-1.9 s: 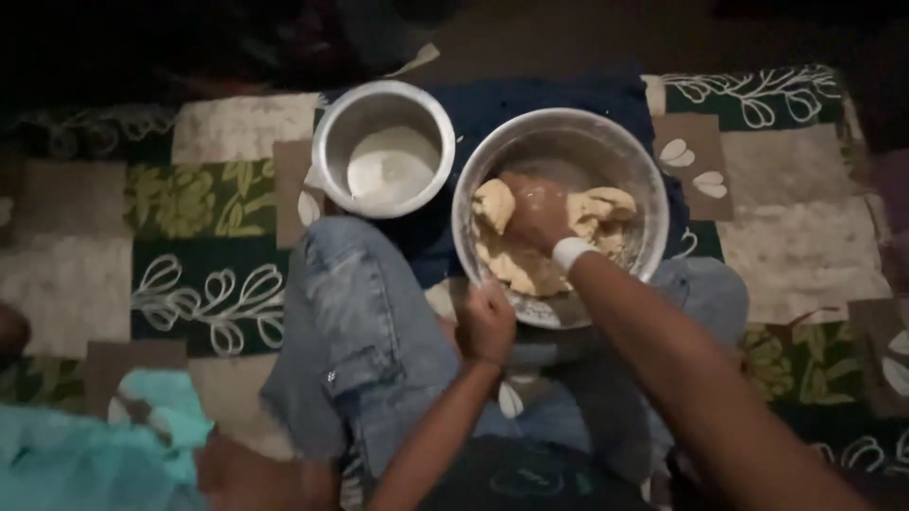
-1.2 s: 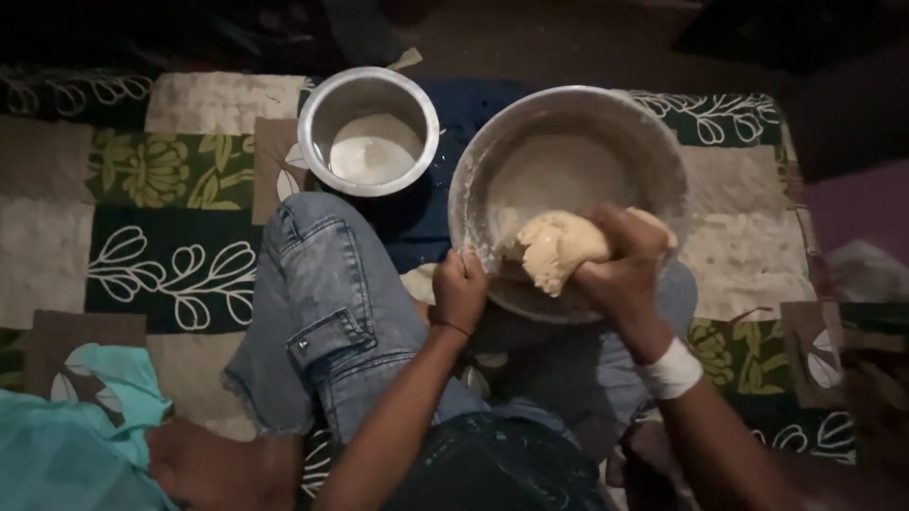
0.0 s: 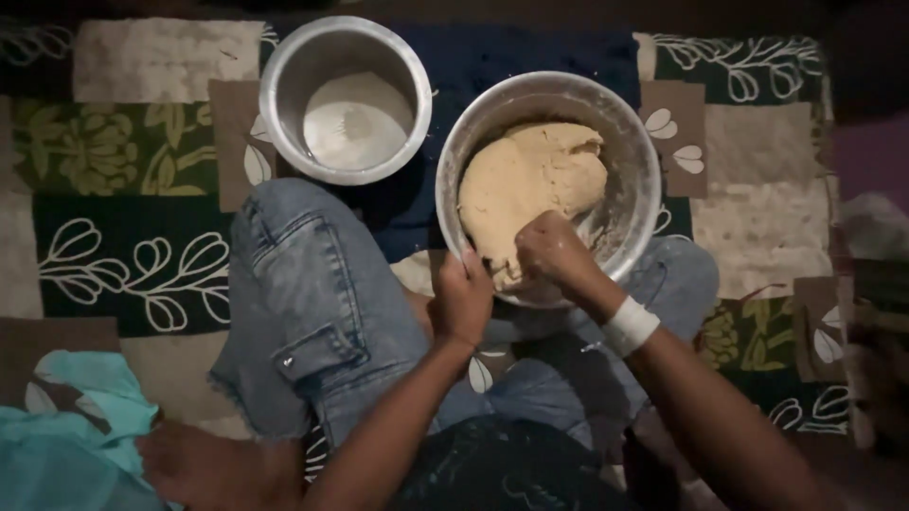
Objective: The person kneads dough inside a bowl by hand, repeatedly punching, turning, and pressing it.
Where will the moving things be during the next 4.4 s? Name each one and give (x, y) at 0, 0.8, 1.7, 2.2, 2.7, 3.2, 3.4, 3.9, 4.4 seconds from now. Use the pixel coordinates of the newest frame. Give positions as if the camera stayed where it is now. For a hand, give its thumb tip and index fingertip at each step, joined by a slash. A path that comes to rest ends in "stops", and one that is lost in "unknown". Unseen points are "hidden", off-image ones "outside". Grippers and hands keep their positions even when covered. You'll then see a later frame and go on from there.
lump of beige dough: (528, 192) (552, 169) (547, 181) (536, 177) (546, 202) (558, 185) (562, 163) (513, 214) (534, 217)
large steel mixing bowl: (548, 190) (567, 184) (557, 196) (558, 194) (571, 211) (579, 178) (584, 180) (532, 209) (546, 221)
left hand: (475, 253)/(478, 263) (494, 247)/(493, 261) (484, 258)/(490, 286) (531, 293)/(535, 306) (473, 240)/(477, 250) (487, 221)/(483, 243) (492, 232)/(493, 260) (461, 281)/(463, 285) (462, 281)/(463, 302)
right hand: (531, 248)/(535, 261) (498, 202)/(501, 197) (489, 238)/(497, 233) (490, 254)/(495, 247) (498, 260)/(510, 264) (492, 213)/(496, 218) (493, 202)/(495, 203) (490, 283)/(501, 285) (467, 260)/(470, 264)

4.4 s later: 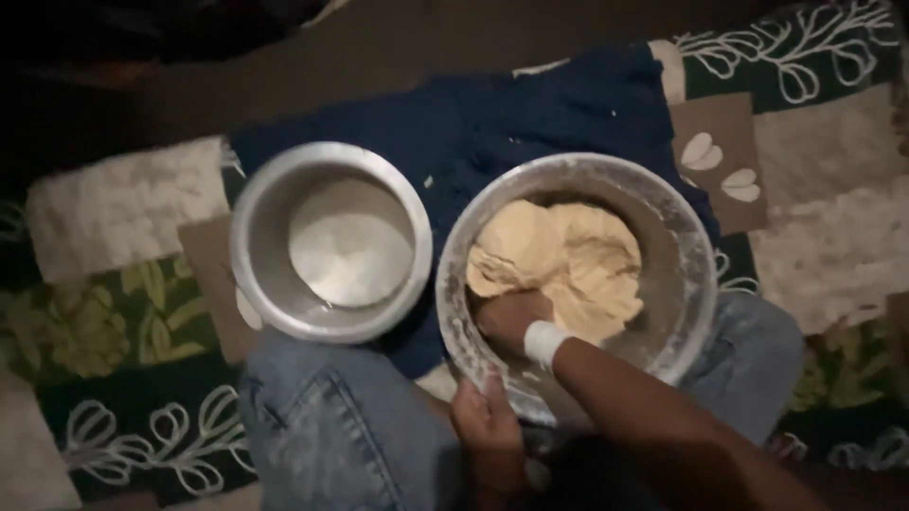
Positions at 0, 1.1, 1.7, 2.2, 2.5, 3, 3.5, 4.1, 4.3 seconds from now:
lump of beige dough: (557, 264) (556, 267) (566, 250) (544, 344) (551, 340) (585, 389) (562, 361) (562, 309) (564, 283)
large steel mixing bowl: (577, 290) (583, 310) (592, 276) (559, 318) (567, 316) (569, 328) (581, 333) (572, 308) (576, 291)
left hand: (493, 378)/(497, 398) (506, 377)/(508, 373) (513, 377)/(516, 366) (485, 352)/(462, 346) (454, 328)/(453, 330) (453, 339)/(450, 342) (472, 349)/(466, 352) (470, 333)/(466, 342) (478, 334)/(469, 341)
right hand: (490, 326)/(494, 326) (506, 285)/(519, 280) (478, 251)/(486, 251) (520, 361)/(503, 336) (491, 327)/(470, 275) (609, 441)/(610, 428) (579, 423)/(567, 363) (542, 360)/(506, 325) (518, 302)/(489, 283)

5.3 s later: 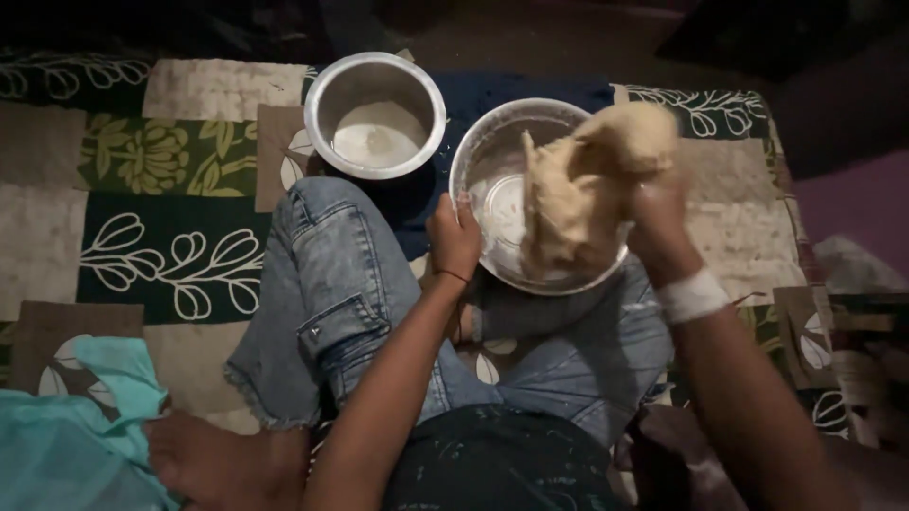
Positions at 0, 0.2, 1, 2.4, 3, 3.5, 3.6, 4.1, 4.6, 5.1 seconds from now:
lump of beige dough: (591, 182) (528, 188) (520, 192) (524, 179) (498, 213) (511, 205) (513, 199) (514, 198) (511, 188) (515, 198)
large steel mixing bowl: (543, 196) (544, 189) (548, 187) (544, 179) (524, 188) (528, 211) (526, 211) (528, 213) (515, 199) (520, 201)
left hand: (466, 195)/(461, 208) (463, 197)/(459, 207) (470, 193)/(465, 206) (471, 209)/(466, 223) (440, 202)/(445, 213) (446, 227)/(447, 244) (444, 231)/(446, 242) (433, 203)/(442, 221) (427, 199)/(436, 219) (437, 201)/(440, 218)
right hand: (599, 180)/(603, 146) (553, 193)/(585, 156) (530, 154)/(542, 153) (521, 166)/(536, 140) (495, 250)/(507, 185) (495, 226)/(520, 173) (498, 215)/(518, 167) (496, 200)/(517, 168) (545, 185)/(544, 170) (527, 156)/(571, 140)

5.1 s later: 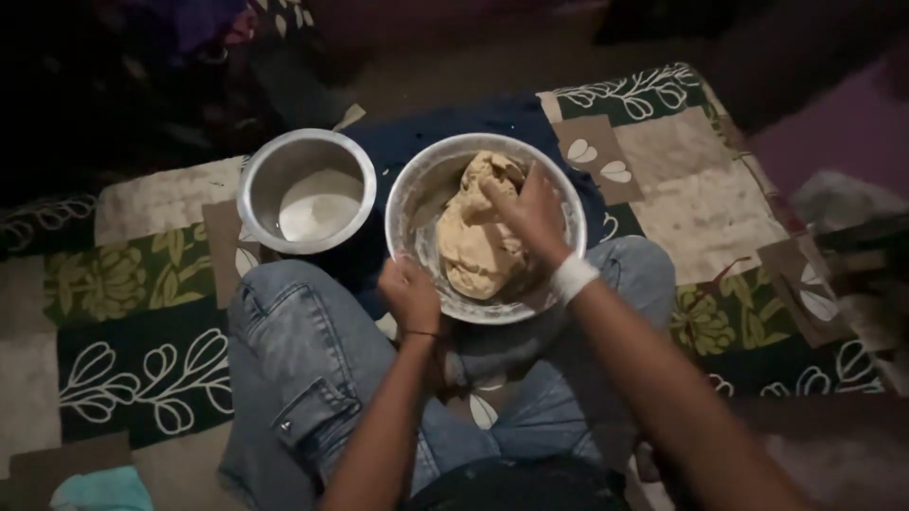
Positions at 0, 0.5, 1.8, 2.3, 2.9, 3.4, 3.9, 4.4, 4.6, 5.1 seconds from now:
lump of beige dough: (480, 227) (486, 220) (488, 239) (487, 229) (482, 251) (478, 237) (478, 230) (474, 264) (475, 239) (480, 229)
large steel mixing bowl: (486, 229) (491, 215) (499, 234) (499, 212) (486, 219) (496, 232) (497, 211) (483, 221) (488, 213) (495, 230)
left hand: (404, 249)/(413, 263) (409, 244)/(419, 256) (420, 264)/(427, 272) (415, 242)/(424, 245) (396, 243)/(413, 245) (405, 265)/(424, 271) (390, 236)/(413, 253) (388, 247)/(413, 268) (397, 244)/(418, 267) (416, 271)/(431, 287)
right hand: (480, 186)/(521, 158) (475, 175)/(493, 163) (476, 202)/(482, 179) (478, 172)/(483, 164) (486, 288)/(494, 218) (468, 234)/(476, 187) (471, 239)/(473, 212) (473, 299)/(476, 225) (459, 278)/(471, 208) (471, 223)/(459, 184)

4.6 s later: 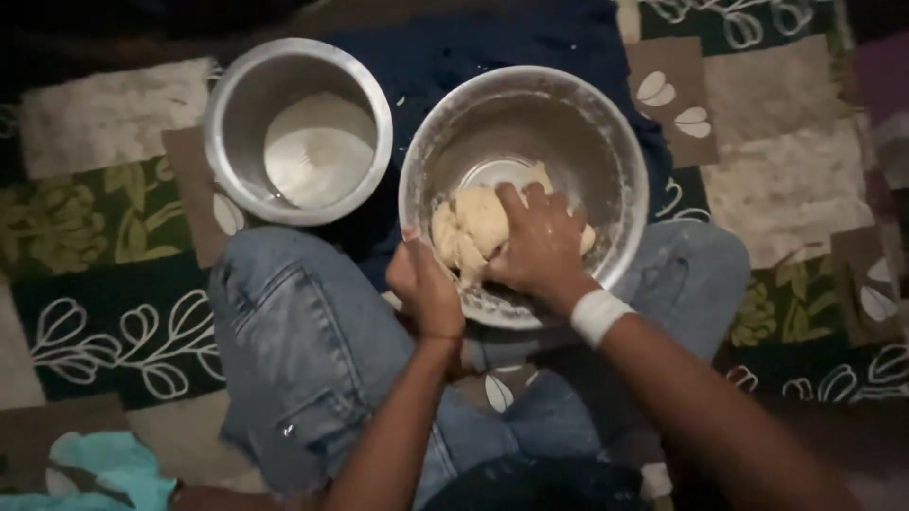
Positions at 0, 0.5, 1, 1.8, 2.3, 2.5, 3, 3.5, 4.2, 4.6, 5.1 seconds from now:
lump of beige dough: (504, 227) (508, 207) (551, 280) (511, 238) (536, 245) (539, 214) (507, 245) (511, 233) (501, 186) (497, 198) (511, 195)
large steel mixing bowl: (523, 197) (531, 223) (561, 230) (518, 241) (544, 258) (553, 242) (535, 245) (555, 272) (535, 193) (524, 214) (524, 196)
left hand: (410, 233)/(434, 257) (434, 272)/(451, 286) (420, 264)/(439, 280) (418, 271)/(441, 289) (474, 329)/(477, 331) (485, 314)/(489, 323) (541, 348)/(553, 348) (621, 393)/(629, 389) (479, 292)/(473, 296) (436, 279)/(444, 281) (453, 282)/(464, 287)
right hand: (483, 272)/(501, 188) (497, 197)/(486, 148) (529, 300)/(547, 248) (521, 265)/(525, 281) (511, 275)/(510, 269) (492, 231)/(494, 227) (497, 299)/(499, 294) (492, 291)/(509, 293) (502, 244)/(503, 254) (469, 269)/(478, 267) (470, 243)/(480, 245)

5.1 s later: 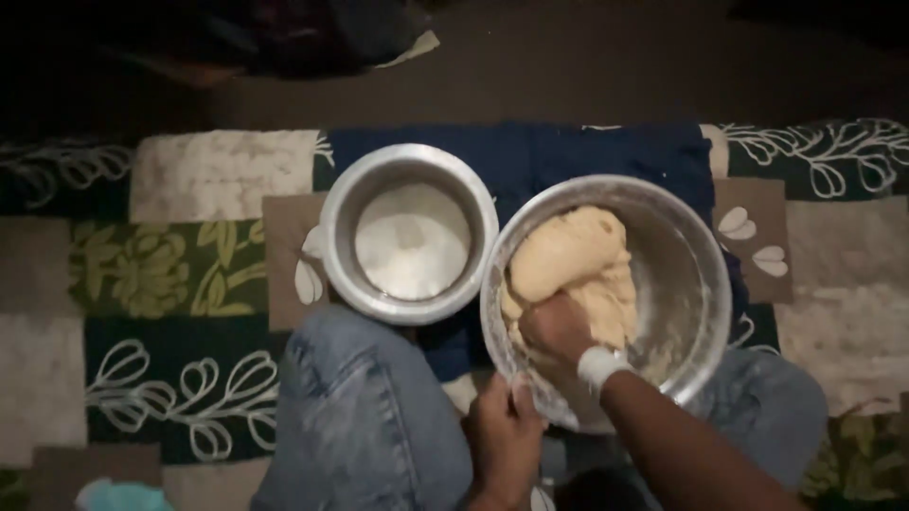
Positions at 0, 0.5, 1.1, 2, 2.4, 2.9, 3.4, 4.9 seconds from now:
lump of beige dough: (570, 280) (515, 317) (581, 311) (574, 288) (584, 296) (588, 273) (563, 297) (552, 280)
large steel mixing bowl: (605, 304) (545, 299) (615, 315) (593, 282) (611, 312) (614, 280) (584, 302) (568, 268)
left hand: (520, 381)/(528, 385) (586, 432)/(591, 434) (494, 324)/(495, 339) (536, 376)/(551, 374) (495, 322)/(487, 313) (501, 318)/(496, 324) (549, 395)/(554, 383) (576, 367)/(595, 362)
right hand: (520, 321)/(530, 324) (543, 368)/(549, 357) (529, 356)/(542, 353) (556, 346)/(562, 344) (531, 343)/(548, 349) (534, 329)/(542, 327) (552, 380)/(562, 361) (544, 329)/(547, 326)

